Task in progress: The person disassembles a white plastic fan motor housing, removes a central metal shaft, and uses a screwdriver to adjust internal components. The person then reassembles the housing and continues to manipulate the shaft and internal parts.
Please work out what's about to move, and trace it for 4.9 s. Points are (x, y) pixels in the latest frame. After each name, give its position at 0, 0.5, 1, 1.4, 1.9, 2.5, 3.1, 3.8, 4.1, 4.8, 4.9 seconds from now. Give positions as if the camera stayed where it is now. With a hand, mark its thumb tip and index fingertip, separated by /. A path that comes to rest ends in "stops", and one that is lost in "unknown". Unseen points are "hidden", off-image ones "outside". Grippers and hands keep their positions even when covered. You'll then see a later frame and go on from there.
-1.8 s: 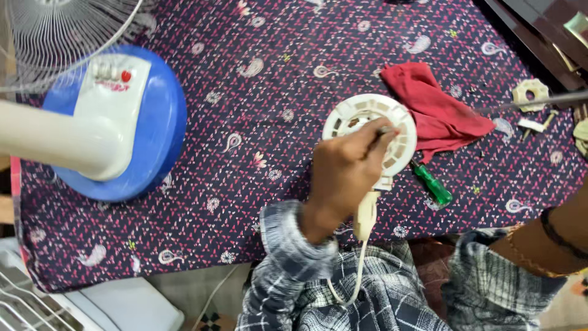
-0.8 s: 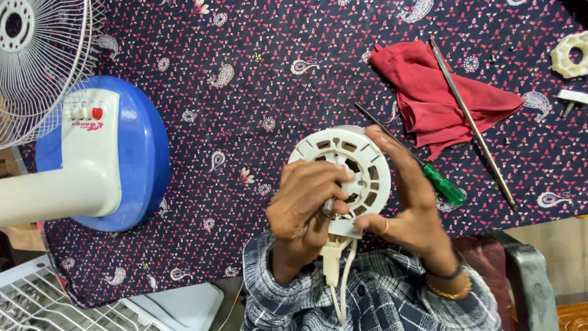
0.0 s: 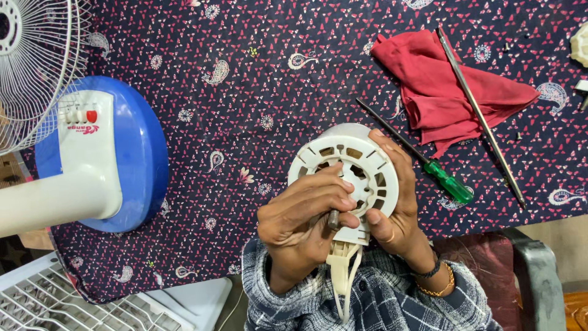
white plastic fan motor housing: (344, 180) (347, 187) (365, 195) (366, 203) (366, 202) (363, 196) (352, 193) (348, 189) (346, 187) stops
left hand: (356, 209)/(349, 199) (360, 308)/(337, 266) (374, 293)/(421, 258) (369, 279)/(429, 297) (420, 312)/(383, 277) (396, 275)/(377, 265) (376, 268)/(360, 256) (385, 271)/(363, 262) (382, 264)/(365, 261) (376, 267)/(354, 262) (376, 266)/(355, 263)
right hand: (371, 213)/(389, 147) (377, 212)/(368, 149) (400, 204)/(340, 164) (398, 213)/(340, 178) (390, 208)/(335, 171) (385, 196)/(334, 157) (377, 193)/(326, 159) (376, 190)/(325, 158) (374, 189)/(325, 156) stops

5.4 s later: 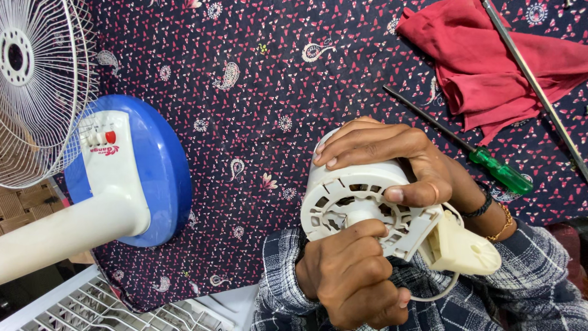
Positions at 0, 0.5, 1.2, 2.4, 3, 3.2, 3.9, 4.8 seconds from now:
white plastic fan motor housing: (357, 197) (355, 195) (365, 239) (369, 217) (348, 206) (344, 207) stops
left hand: (412, 296)/(398, 288) (411, 283)/(395, 285) (401, 306)/(378, 309) (397, 282)/(389, 301) (387, 279)/(378, 290) (390, 280)/(384, 287) (398, 287)/(385, 289) (404, 317)/(382, 289)
right hand: (392, 202)/(336, 167) (388, 202)/(333, 168) (442, 190)/(413, 142) (468, 256)/(435, 227) (409, 242)/(388, 212) (410, 241)/(385, 213) (422, 235)/(363, 202) (388, 204)/(381, 193)

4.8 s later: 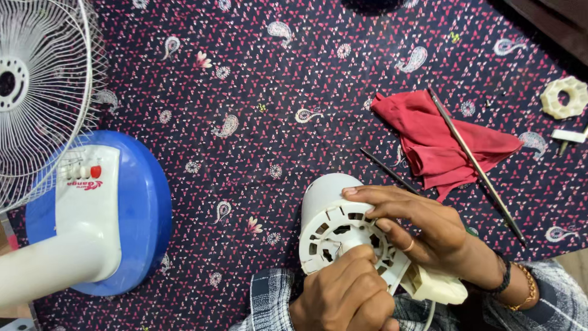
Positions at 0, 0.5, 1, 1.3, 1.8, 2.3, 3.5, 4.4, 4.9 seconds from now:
white plastic fan motor housing: (342, 225) (347, 223) (346, 233) (349, 234) (356, 245) (364, 241) (360, 235) (375, 247) (373, 247)
long metal screwdriver rod: (476, 165) (476, 165) (476, 165) (476, 165) (476, 165) (476, 165) (476, 165) (476, 165) outside
left hand: (403, 318)/(382, 297) (403, 303)/(380, 294) (385, 301)/(383, 292) (381, 297)/(381, 286) (379, 294)/(382, 284) (381, 288)/(388, 285) (380, 288)/(392, 293) (381, 288)/(394, 296) (383, 282)/(394, 293)
right hand: (380, 224)/(374, 215) (374, 225)/(372, 208) (402, 254)/(375, 226) (394, 260)/(378, 231) (383, 256)/(390, 245) (392, 249)/(387, 235) (401, 264)/(378, 232) (503, 197)/(538, 182) (581, 193)/(560, 186)

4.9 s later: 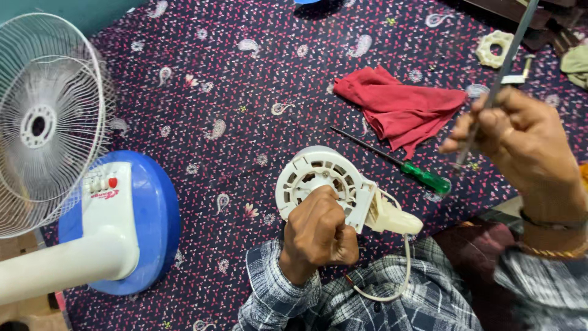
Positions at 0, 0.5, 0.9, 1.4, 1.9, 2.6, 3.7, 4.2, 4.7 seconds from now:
white plastic fan motor housing: (321, 187) (319, 190) (316, 190) (312, 191) (313, 178) (319, 174) (318, 184) (316, 185) (306, 185)
long metal screwdriver rod: (503, 72) (474, 95) (467, 170) (451, 214) (290, 73) (284, 81) (275, 74) (292, 77) (297, 76)
left hand: (339, 217)/(341, 216) (343, 222)/(345, 218) (343, 222)/(343, 221) (340, 224)/(337, 228) (326, 191)/(324, 182) (290, 168)/(290, 162) (300, 169)/(304, 159) (299, 170)/(298, 165) (293, 185)/(285, 179)
right hand: (489, 116)/(475, 117) (417, 138)/(436, 113) (361, 185)/(370, 176) (347, 196)/(344, 189) (297, 150)/(305, 122) (288, 106)/(287, 100) (291, 130)/(278, 98) (297, 127)/(292, 119) (298, 122)/(295, 113)

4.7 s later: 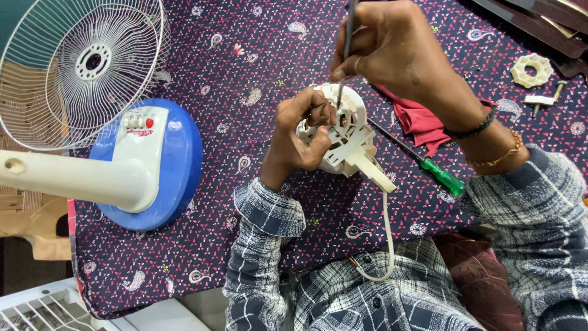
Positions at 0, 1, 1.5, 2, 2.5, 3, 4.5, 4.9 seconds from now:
white plastic fan motor housing: (334, 129) (352, 128) (346, 125) (358, 138) (356, 124) (361, 127) (335, 160) (329, 163)
long metal screwdriver rod: (349, 32) (361, 39) (363, 42) (495, 30) (543, 98) (484, 74) (354, 78) (366, 86)
left hand: (322, 127)/(317, 118) (347, 132)/(347, 120) (366, 131)/(361, 114) (364, 120)/(356, 109) (347, 132)/(326, 93) (362, 128)/(367, 114) (339, 142)/(342, 136) (323, 158)/(327, 153)
right hand: (342, 66)/(343, 51) (357, 77)/(355, 73) (361, 77)/(358, 67) (470, 37)/(476, 17) (509, 111)/(504, 92) (473, 146)/(469, 133) (346, 146)/(351, 128) (356, 150)/(354, 137)

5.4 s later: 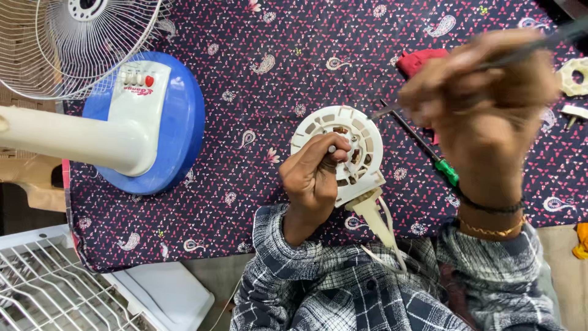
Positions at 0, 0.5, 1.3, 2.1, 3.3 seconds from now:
white plastic fan motor housing: (337, 153) (337, 154) (335, 154) (329, 137) (343, 137)
long metal screwdriver rod: (492, 64) (412, 53) (367, 53) (351, 31) (410, 33)
left hand: (330, 149)/(341, 134) (334, 145)/(339, 130) (335, 143)/(340, 133) (316, 83)/(323, 93) (345, 100)/(349, 94)
right hand: (472, 66)/(458, 72) (383, 83)/(380, 96) (356, 97)/(353, 94) (348, 37)/(338, 25) (396, 48)/(393, 39)

